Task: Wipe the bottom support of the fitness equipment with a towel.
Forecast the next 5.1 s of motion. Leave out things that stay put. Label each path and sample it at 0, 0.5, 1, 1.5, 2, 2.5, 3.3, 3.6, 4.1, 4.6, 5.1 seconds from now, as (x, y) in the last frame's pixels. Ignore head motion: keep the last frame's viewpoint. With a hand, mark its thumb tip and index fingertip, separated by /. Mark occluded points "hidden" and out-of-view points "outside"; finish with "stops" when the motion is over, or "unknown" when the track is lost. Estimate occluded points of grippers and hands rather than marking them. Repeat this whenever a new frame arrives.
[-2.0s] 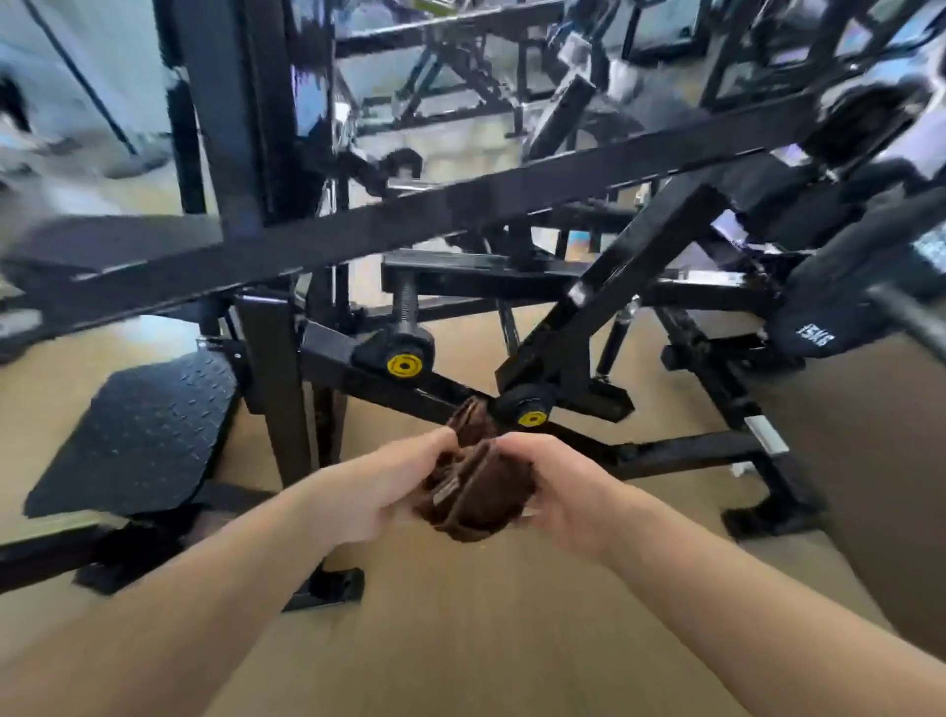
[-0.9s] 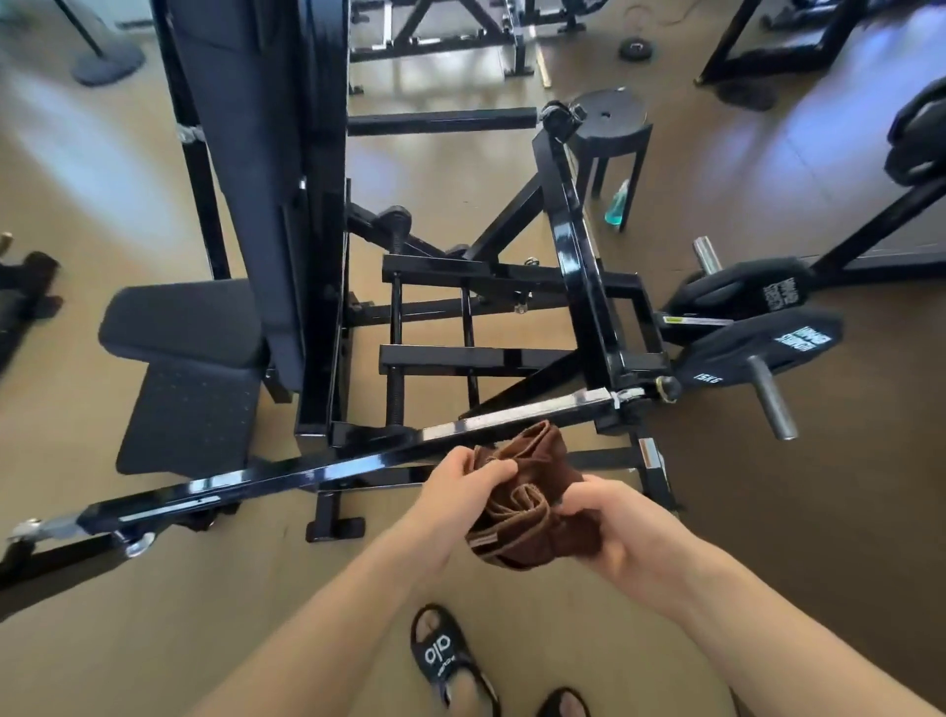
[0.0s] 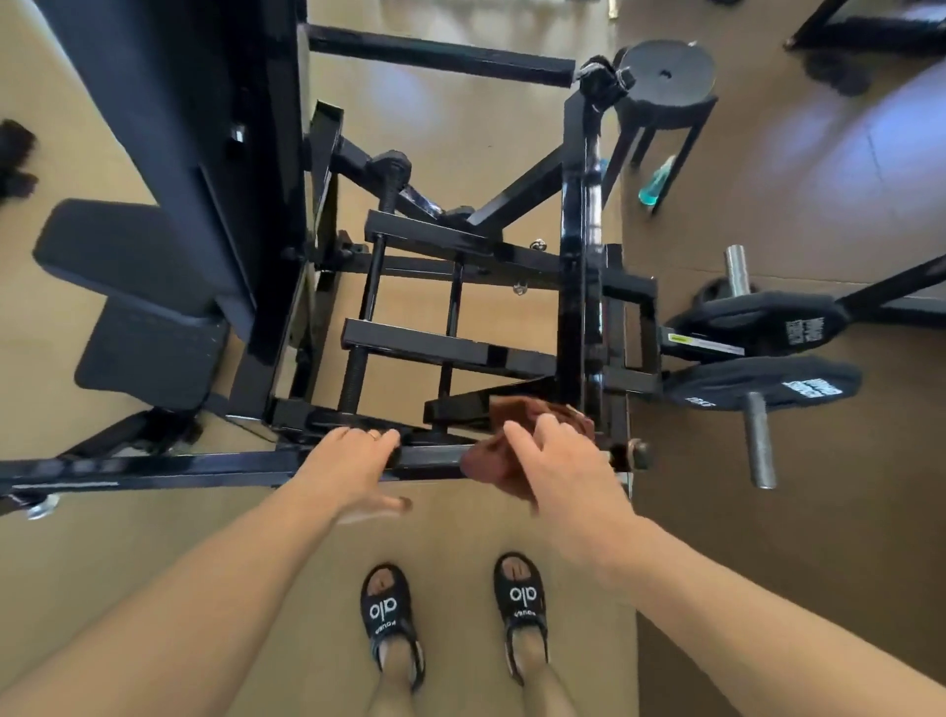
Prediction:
brown towel: (510, 439) (499, 451) (476, 466) (507, 467) (430, 470) (465, 470) (365, 467) (279, 472) (482, 466) (304, 451) (408, 469)
left hand: (417, 501)/(400, 435) (410, 477)/(399, 461) (412, 475)/(400, 460) (410, 477)/(394, 462) (414, 473)/(395, 461) (413, 473)/(395, 461) (206, 484)/(194, 470) (206, 482)/(194, 467) (204, 483)/(203, 472) stops
right hand: (529, 486)/(507, 416) (505, 448)/(495, 417) (474, 489)/(470, 437) (517, 484)/(507, 444) (437, 496)/(425, 447) (465, 491)/(459, 444) (364, 490)/(361, 447) (281, 494)/(281, 450) (482, 490)/(486, 453) (226, 490)/(234, 455) (399, 483)/(408, 447)

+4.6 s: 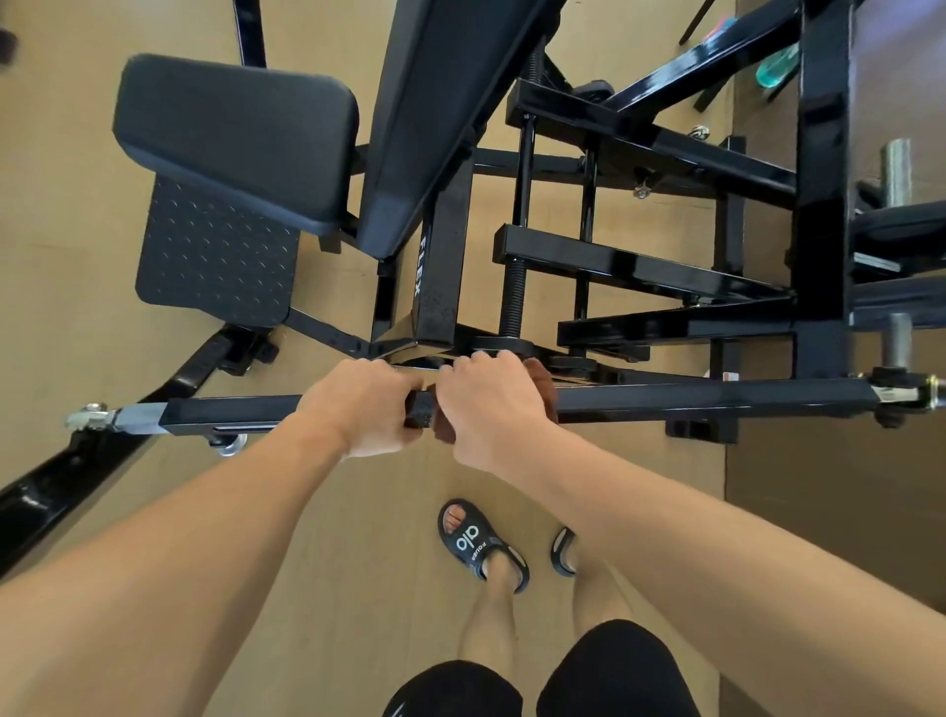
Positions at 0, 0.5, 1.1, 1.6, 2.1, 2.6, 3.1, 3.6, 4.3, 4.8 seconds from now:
brown towel: (538, 387) (666, 409) (507, 412) (601, 409) (471, 393) (430, 416) (268, 395) (315, 426) (500, 415) (401, 420)
left hand: (418, 421)/(412, 409) (416, 419)/(410, 408) (417, 420)/(403, 410) (425, 423)/(416, 387) (270, 451)/(196, 370) (184, 468)/(102, 399) (180, 464)/(108, 395) (167, 487)/(111, 410) (173, 450)/(121, 402) (345, 350)/(351, 396)
right hand: (454, 430)/(450, 391) (654, 424)/(662, 383) (514, 441)/(502, 386) (582, 423)/(583, 370) (388, 430)/(384, 389) (431, 437)/(430, 381) (171, 438)/(155, 398) (355, 444)/(301, 368) (511, 443)/(482, 373) (416, 441)/(399, 386)

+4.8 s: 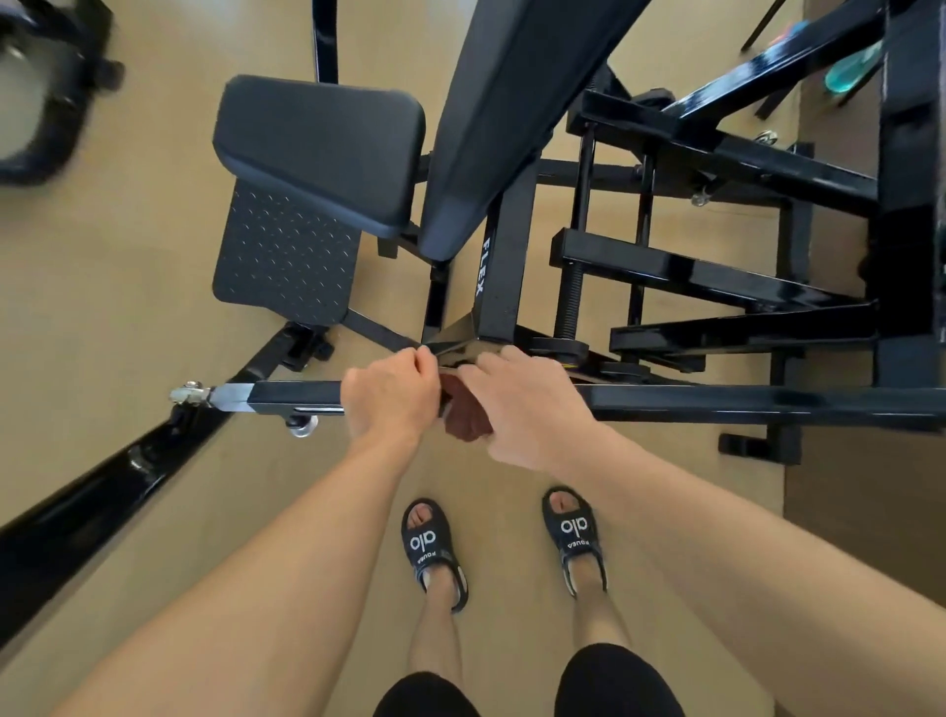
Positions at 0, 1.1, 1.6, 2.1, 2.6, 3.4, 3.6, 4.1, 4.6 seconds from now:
brown towel: (464, 409) (532, 228) (494, 289) (499, 274) (513, 209) (496, 312) (522, 214) (481, 261) (457, 329)
right hand: (477, 430)/(463, 377) (522, 187)/(561, 174) (488, 305)/(507, 255) (497, 292)/(500, 242) (513, 205)/(525, 151) (507, 327)/(478, 279) (522, 207)/(532, 166) (493, 272)/(482, 224) (470, 354)/(458, 326)

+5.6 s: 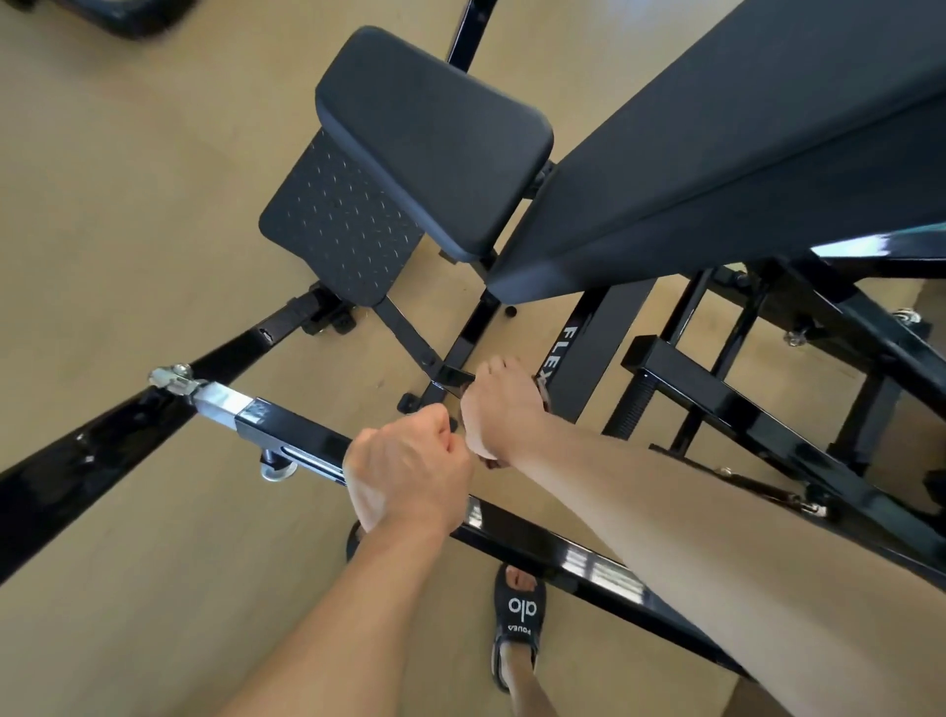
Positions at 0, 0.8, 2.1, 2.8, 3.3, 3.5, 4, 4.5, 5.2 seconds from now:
brown towel: (538, 393) (472, 412) hidden hidden outside hidden outside outside outside

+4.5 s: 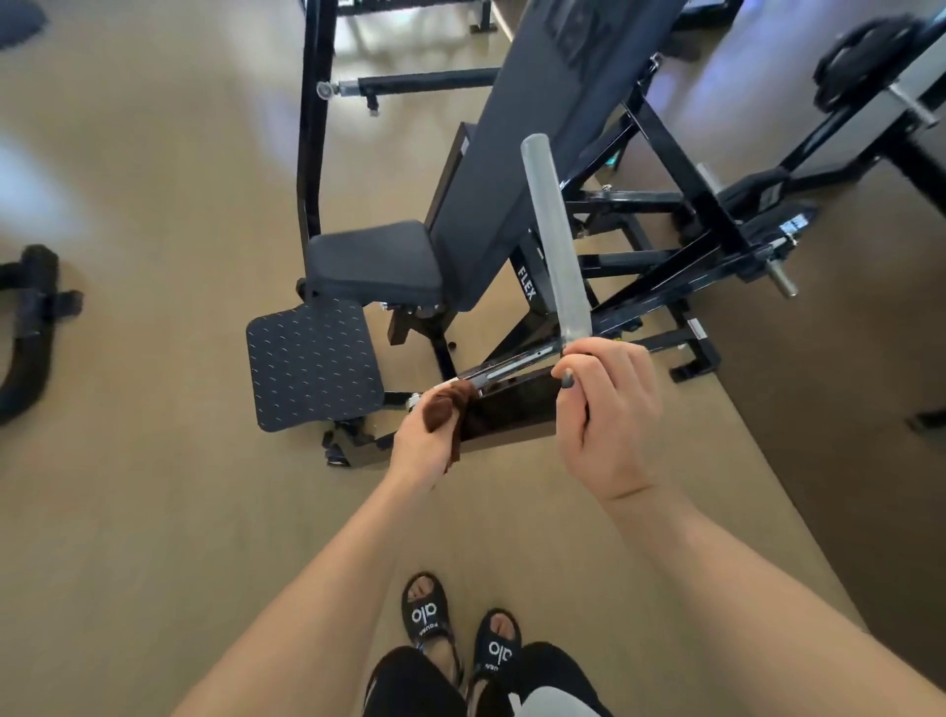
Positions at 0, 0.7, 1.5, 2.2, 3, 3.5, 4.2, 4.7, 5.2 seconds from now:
brown towel: (448, 409) (490, 401) (410, 431) (358, 448) (346, 447) (341, 428) (341, 432) (341, 439) (361, 452)
left hand: (461, 393)/(475, 386) (504, 401)/(510, 374) (421, 434)/(422, 410) (361, 446)/(364, 434) (352, 441)/(354, 436) (340, 430)/(343, 424) (342, 431)/(345, 430) (340, 437)/(343, 432) (368, 451)/(367, 448)
right hand: (578, 365)/(563, 368) (580, 364)/(568, 346) (433, 434)/(471, 414) (381, 435)/(414, 424) (378, 434)/(402, 437) (384, 432)/(400, 438) (386, 435)/(416, 428) (382, 435)/(402, 437) (374, 441)/(397, 431)

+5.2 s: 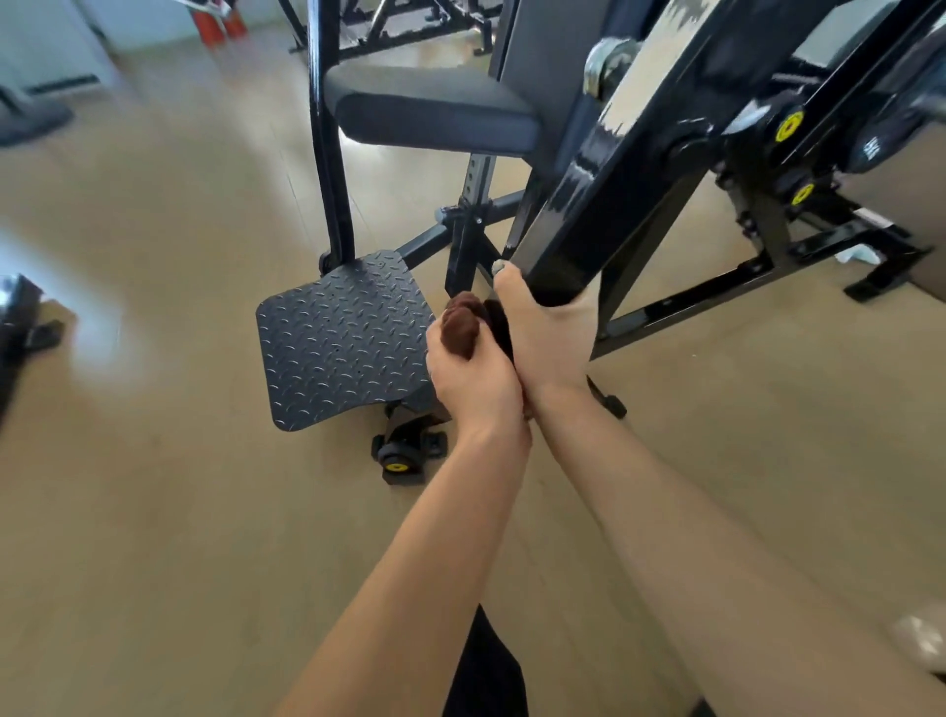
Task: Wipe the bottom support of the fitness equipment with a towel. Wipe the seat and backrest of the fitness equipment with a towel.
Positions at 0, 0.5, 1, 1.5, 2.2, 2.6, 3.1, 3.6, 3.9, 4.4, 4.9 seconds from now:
brown towel: (464, 325) (599, 133) hidden hidden hidden hidden hidden hidden hidden hidden hidden
left hand: (477, 319)/(475, 312) (576, 68)/(583, 85) unknown
right hand: (495, 269)/(539, 251) (760, 182)/(714, 189) unknown

